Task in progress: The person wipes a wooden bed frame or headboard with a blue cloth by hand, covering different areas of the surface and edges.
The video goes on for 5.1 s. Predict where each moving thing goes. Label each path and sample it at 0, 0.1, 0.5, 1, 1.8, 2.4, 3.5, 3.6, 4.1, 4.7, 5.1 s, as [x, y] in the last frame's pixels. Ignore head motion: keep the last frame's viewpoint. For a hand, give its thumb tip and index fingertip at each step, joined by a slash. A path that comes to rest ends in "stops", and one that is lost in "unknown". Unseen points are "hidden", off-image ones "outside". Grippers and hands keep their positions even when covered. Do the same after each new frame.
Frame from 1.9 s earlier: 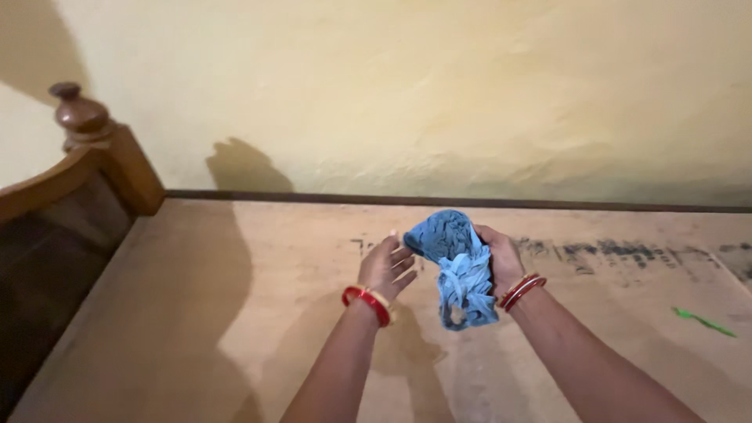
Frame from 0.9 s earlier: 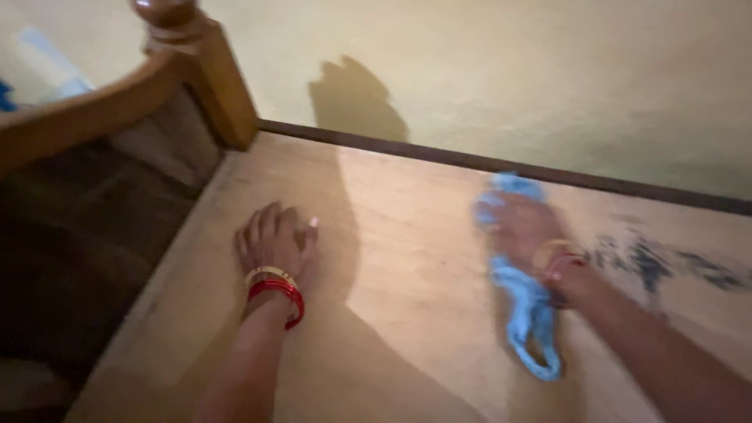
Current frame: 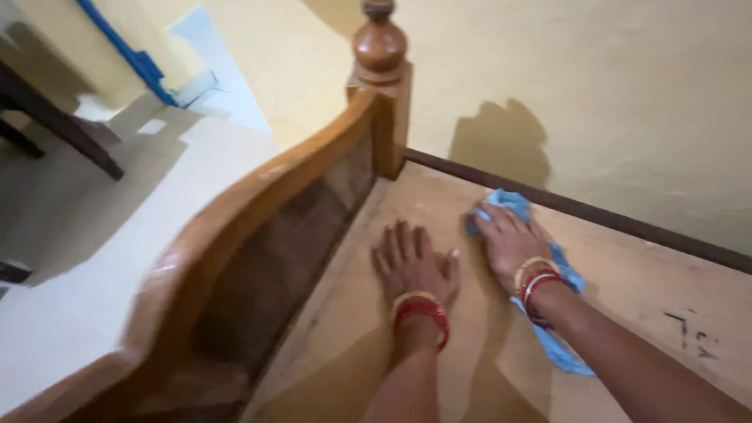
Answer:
blue cloth: [535, 261] [542, 262] [537, 303] outside [408, 288] [482, 228] [555, 241] [484, 218] [512, 226] outside outside
left hand: [454, 257]/[418, 228] [462, 259]/[424, 228] [447, 263]/[419, 244] [377, 325]/[377, 310] [377, 256]/[381, 255] [421, 234]/[388, 214] [425, 260]/[393, 226] [424, 256]/[393, 223] [429, 261]/[394, 226] [566, 239]/[529, 202] outside
right hand: [495, 246]/[478, 219] [508, 265]/[485, 226] [510, 317]/[483, 278] outside [412, 298]/[392, 280] [486, 209]/[479, 186] [540, 222]/[542, 200] [475, 239]/[481, 217] [498, 253]/[479, 222] [742, 203]/[699, 173] outside

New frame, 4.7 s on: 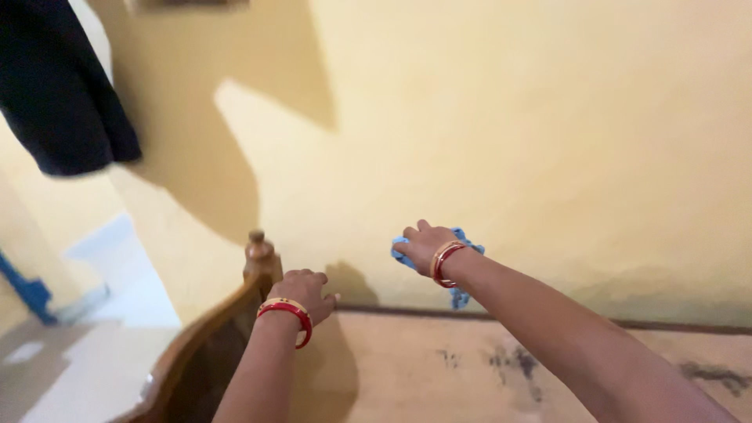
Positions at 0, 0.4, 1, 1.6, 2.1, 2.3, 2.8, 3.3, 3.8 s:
blue cloth: [444, 258] [522, 200] [497, 254] [426, 314] [451, 336] [526, 346] [378, 307] [346, 311] [359, 239]
left hand: [337, 298]/[321, 286] [366, 247]/[347, 226] [369, 275]/[357, 256] [371, 323]/[362, 311] [381, 317]/[372, 299] [391, 320]/[381, 301] [320, 251]/[332, 265] [294, 262]/[293, 269] [295, 273]/[265, 267]
right hand: [418, 259]/[401, 251] [501, 192]/[472, 180] [483, 237]/[451, 223] [417, 316]/[405, 304] [452, 328]/[443, 315] [527, 330]/[523, 318] [373, 298]/[369, 284] [328, 320]/[314, 310] [354, 248]/[349, 239]

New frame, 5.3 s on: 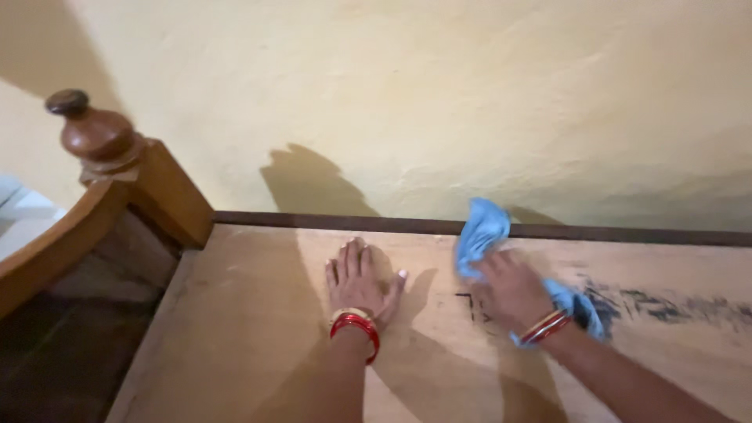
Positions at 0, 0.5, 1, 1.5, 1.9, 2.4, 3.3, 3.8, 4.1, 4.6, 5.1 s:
blue cloth: [505, 261] [460, 255] [484, 273] [559, 303] [503, 334] [454, 281] [688, 404] outside outside [642, 283] [732, 289]
left hand: [402, 273]/[363, 239] [406, 272]/[368, 243] [412, 277]/[373, 243] [412, 282]/[378, 248] [352, 241]/[348, 236] [442, 278]/[417, 249] [610, 259]/[622, 276] [612, 331]/[579, 291] [596, 325]/[565, 278] [596, 262]/[569, 216] [612, 257]/[574, 213]
right hand: [478, 288]/[474, 267] [435, 259]/[440, 240] [443, 292]/[449, 277] [527, 280]/[533, 260] [490, 333]/[492, 305] [445, 301]/[443, 275] [681, 404]/[673, 370] outside/[685, 406] outside [570, 285]/[565, 245] [670, 250]/[669, 230]

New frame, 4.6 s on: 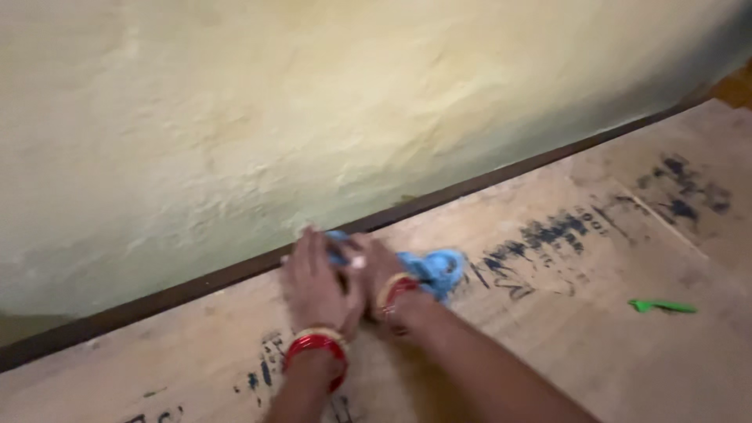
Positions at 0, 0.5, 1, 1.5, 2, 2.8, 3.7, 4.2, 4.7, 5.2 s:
blue cloth: [405, 264] [465, 237] [514, 200] [443, 228] [477, 258] [597, 305] [693, 329] [590, 404] [657, 388] outside
left hand: [354, 268]/[311, 230] [362, 257]/[315, 224] [364, 255]/[315, 223] [371, 257]/[325, 228] [307, 297]/[266, 272] [351, 365]/[312, 321] [494, 390]/[441, 330] [546, 368]/[529, 352] [589, 319]/[600, 346] [649, 386]/[606, 351]
right hand: [348, 299]/[329, 258] [413, 223]/[407, 204] [470, 197]/[462, 174] [412, 234]/[403, 214] [421, 246]/[422, 224] [556, 303]/[549, 282] [656, 343]/[645, 318] outside/[550, 408] outside/[671, 398] outside

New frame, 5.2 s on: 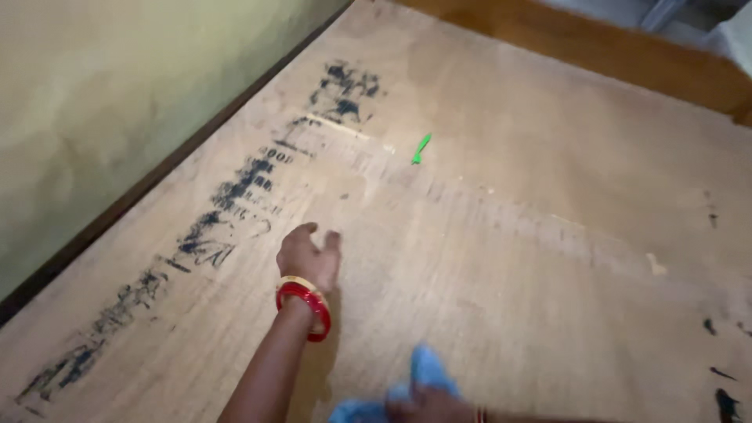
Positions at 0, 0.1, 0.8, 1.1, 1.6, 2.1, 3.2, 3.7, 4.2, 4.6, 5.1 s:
blue cloth: [405, 388] [396, 318] [468, 409] [486, 260] outside [405, 181] [511, 318] [466, 213] [549, 326] [533, 216] [466, 407]
left hand: [334, 232]/[312, 224] [353, 258]/[311, 235] [404, 303]/[340, 244] [409, 305]/[339, 245] [328, 215]/[316, 230] [293, 215]/[303, 224] [426, 322]/[403, 242] [420, 321]/[400, 234] [419, 319]/[399, 232] [433, 298]/[399, 220] [400, 245]/[395, 231]
right hand: [375, 390]/[338, 377] [393, 338]/[361, 320] outside [492, 291]/[473, 273] outside [398, 200]/[388, 185] [528, 348]/[513, 331] [473, 244]/[457, 228] [568, 358]/[544, 336] [536, 242]/[527, 218] [478, 422]/[449, 417]

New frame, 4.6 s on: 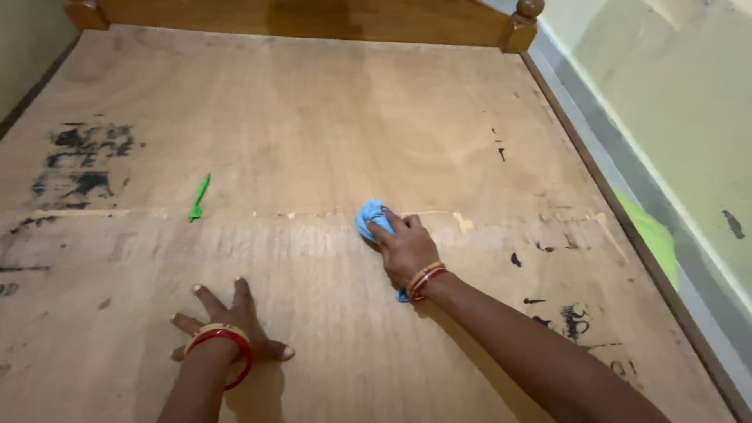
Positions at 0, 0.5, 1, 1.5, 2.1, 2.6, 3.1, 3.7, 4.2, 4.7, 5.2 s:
blue cloth: [376, 223] outside [292, 222] [281, 317] outside [184, 228] [74, 372] [400, 390] [344, 209] [440, 332] [428, 189]
left hand: [295, 354]/[239, 281] [253, 305]/[249, 288] [248, 300]/[246, 292] [259, 338]/[242, 285] [192, 307]/[187, 310] [11, 326]/[19, 326] [21, 320]/[19, 316] [285, 302]/[263, 256] [295, 352]/[246, 261] [299, 349]/[247, 258] [302, 350]/[250, 262]
right hand: [387, 247]/[371, 227] outside [308, 258]/[283, 245] [307, 330]/[274, 326] outside [196, 277]/[175, 258] [118, 389]/[66, 392] [420, 403]/[387, 395] [356, 238]/[337, 221] [472, 355]/[445, 344] [443, 219]/[427, 192]

